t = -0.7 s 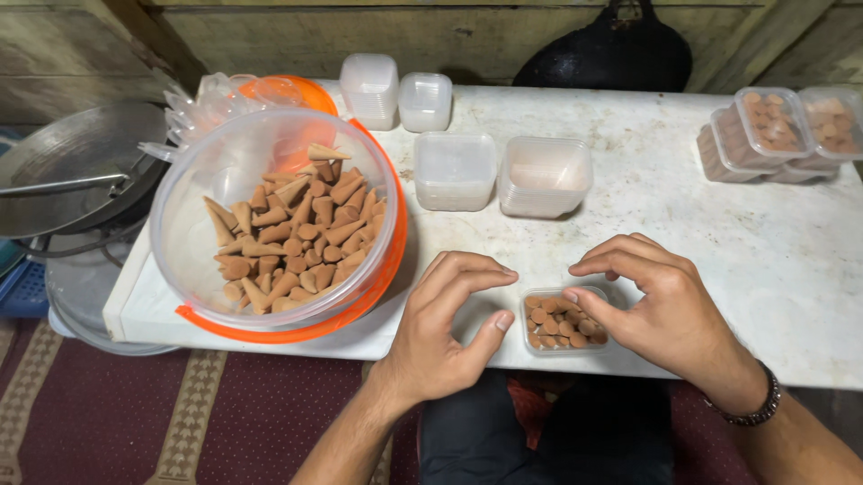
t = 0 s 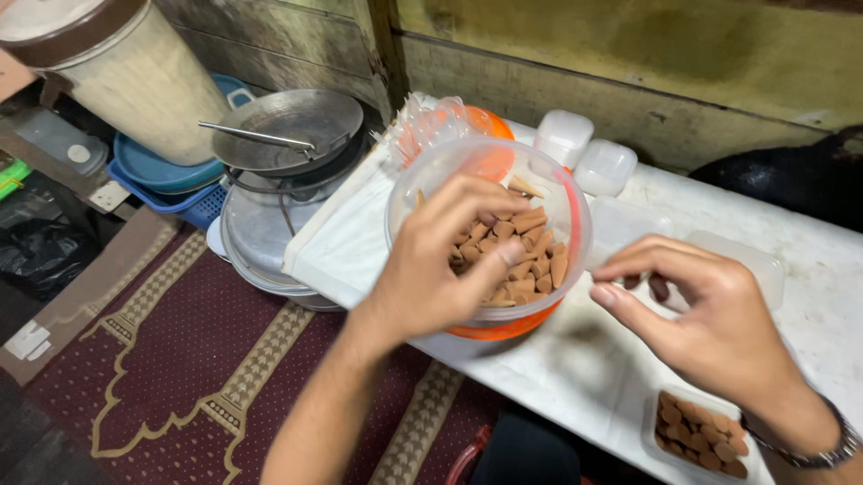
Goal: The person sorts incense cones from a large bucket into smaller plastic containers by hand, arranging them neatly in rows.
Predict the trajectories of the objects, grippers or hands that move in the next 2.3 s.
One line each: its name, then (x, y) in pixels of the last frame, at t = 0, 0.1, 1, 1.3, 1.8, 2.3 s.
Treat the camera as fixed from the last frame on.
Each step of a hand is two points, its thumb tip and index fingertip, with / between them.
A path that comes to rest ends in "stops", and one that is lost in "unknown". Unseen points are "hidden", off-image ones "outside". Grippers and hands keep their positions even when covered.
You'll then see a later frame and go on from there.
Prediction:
left hand: (517, 244)/(522, 210) (490, 204)/(490, 180) (445, 234)/(469, 223) (439, 236)/(469, 224) (447, 230)/(480, 223) (459, 221)/(481, 216)
right hand: (594, 291)/(592, 285) (563, 249)/(559, 246) (514, 179)/(502, 171) (513, 182)/(502, 177) (506, 195)/(495, 178) (504, 210)/(495, 183)

